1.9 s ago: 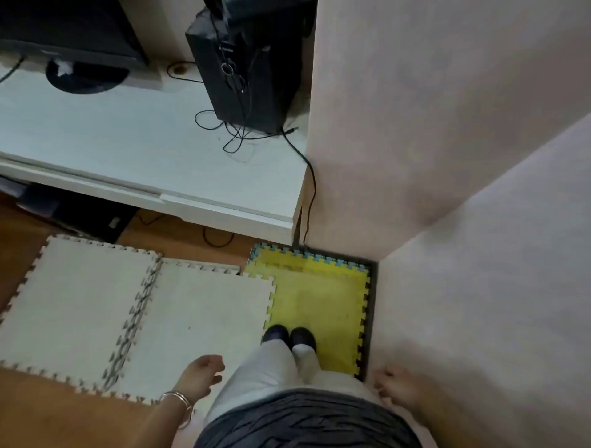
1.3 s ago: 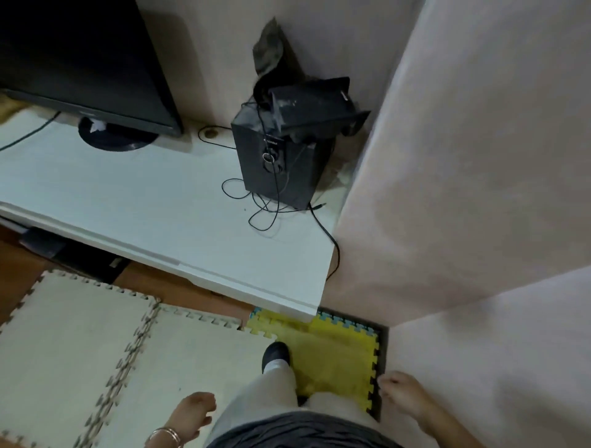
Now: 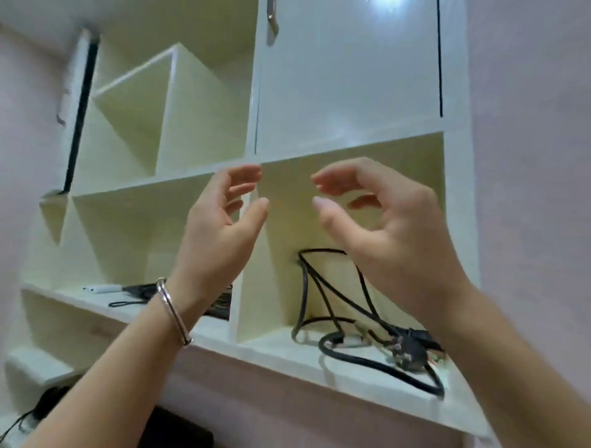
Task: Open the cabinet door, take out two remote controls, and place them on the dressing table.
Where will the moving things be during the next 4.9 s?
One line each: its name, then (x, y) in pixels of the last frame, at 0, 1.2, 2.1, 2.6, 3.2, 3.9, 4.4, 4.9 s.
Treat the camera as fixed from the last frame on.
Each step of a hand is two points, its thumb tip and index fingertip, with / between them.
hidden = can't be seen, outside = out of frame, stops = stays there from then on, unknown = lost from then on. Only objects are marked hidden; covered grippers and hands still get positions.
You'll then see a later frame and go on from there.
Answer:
white cabinet door, right-hinged: (349, 69) (357, 23) outside outside outside outside stops
slim black remote with colored buttons: hidden hidden hidden hidden hidden hidden (291, 153) (268, 142)
larger rounded black remote: hidden hidden (328, 143) (328, 143) (328, 143) (328, 143) (329, 142) (354, 124)
left hand: (269, 196)/(269, 165) (281, 104)/(266, 81) (242, 13)/(256, 12) outside outside (293, 132)/(297, 120) (301, 154)/(289, 159) (279, 136)/(270, 141)
right hand: (314, 202)/(305, 182) (279, 41)/(258, 17) (260, 86)/(283, 19) outside outside (314, 126)/(320, 120) (314, 152)/(324, 151) (339, 127)/(344, 130)

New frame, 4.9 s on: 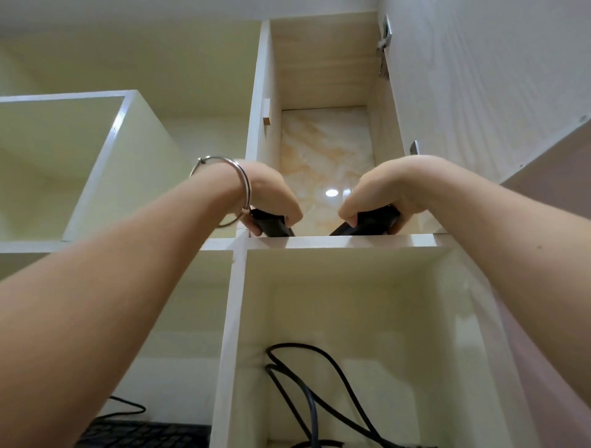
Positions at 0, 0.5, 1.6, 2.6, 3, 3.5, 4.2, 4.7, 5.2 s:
slim black remote with colored buttons: (272, 224) (296, 222) hidden hidden hidden hidden hidden hidden hidden
larger rounded black remote: (368, 223) (337, 212) hidden hidden hidden hidden hidden hidden hidden
right hand: (355, 223)/(357, 226) (332, 219)/(357, 211) unknown

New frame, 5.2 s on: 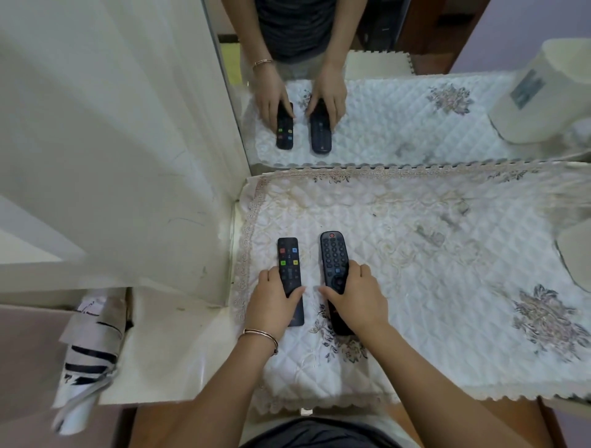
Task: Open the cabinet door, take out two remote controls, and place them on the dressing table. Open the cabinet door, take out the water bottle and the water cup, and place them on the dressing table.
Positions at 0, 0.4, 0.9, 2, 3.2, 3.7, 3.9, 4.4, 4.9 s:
left hand: (304, 282)/(284, 270) (285, 294)/(284, 280) (423, 446)/(427, 438) unknown
right hand: (318, 282)/(348, 259) (356, 294)/(373, 283) outside unknown

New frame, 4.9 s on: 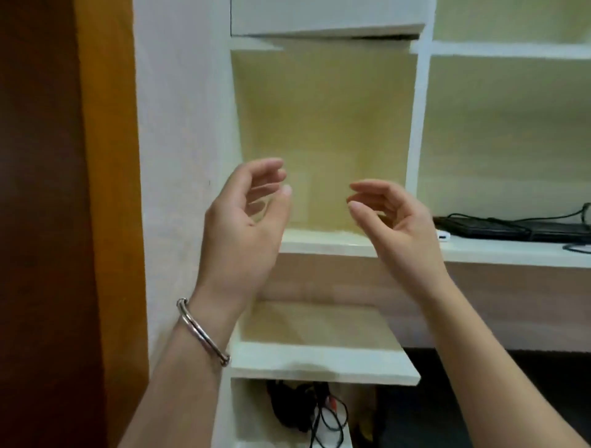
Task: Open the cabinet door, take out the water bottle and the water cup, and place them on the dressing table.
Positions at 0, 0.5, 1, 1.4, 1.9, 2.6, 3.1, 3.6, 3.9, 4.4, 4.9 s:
white cabinet door, left-hinged: (328, 17) (328, 17) outside outside outside outside outside stops
left hand: (293, 185)/(293, 161) (334, 26)/outside (359, 35)/outside (361, 5)/outside outside outside outside (331, 1)/outside (329, 10)/(323, 7) (372, 16)/(347, 11) (367, 18)/outside
right hand: (348, 206)/(347, 188) outside outside outside outside outside outside outside (353, 2)/outside outside outside

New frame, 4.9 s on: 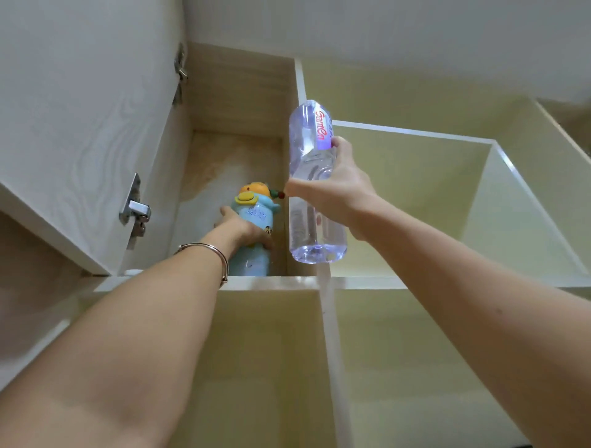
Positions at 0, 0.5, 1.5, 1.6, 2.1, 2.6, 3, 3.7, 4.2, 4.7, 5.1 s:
clear plastic water bottle: (315, 183) (360, 183) hidden hidden hidden hidden hidden hidden hidden hidden hidden
blue cartoon water cup: (252, 229) (247, 133) hidden hidden hidden hidden hidden hidden hidden hidden hidden
left hand: (271, 241)/(227, 214) (263, 169)/(202, 125) unknown
right hand: (285, 185)/(318, 142) (311, 189)/(350, 143) unknown

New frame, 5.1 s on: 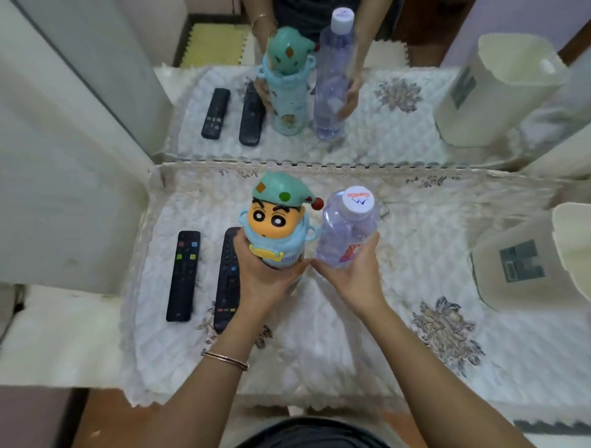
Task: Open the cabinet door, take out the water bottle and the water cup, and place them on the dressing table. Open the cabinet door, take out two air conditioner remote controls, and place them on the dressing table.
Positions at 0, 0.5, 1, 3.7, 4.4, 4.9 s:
clear plastic water bottle: (345, 231) (349, 242) (350, 243) hidden hidden hidden
blue cartoon water cup: (276, 228) (278, 239) (282, 239) hidden hidden hidden
left hand: (310, 255)/(261, 227) (302, 269)/(275, 234) (307, 270)/(277, 240) unknown
right hand: (310, 260)/(348, 225) (325, 275)/(340, 245) (319, 277)/(345, 234) unknown

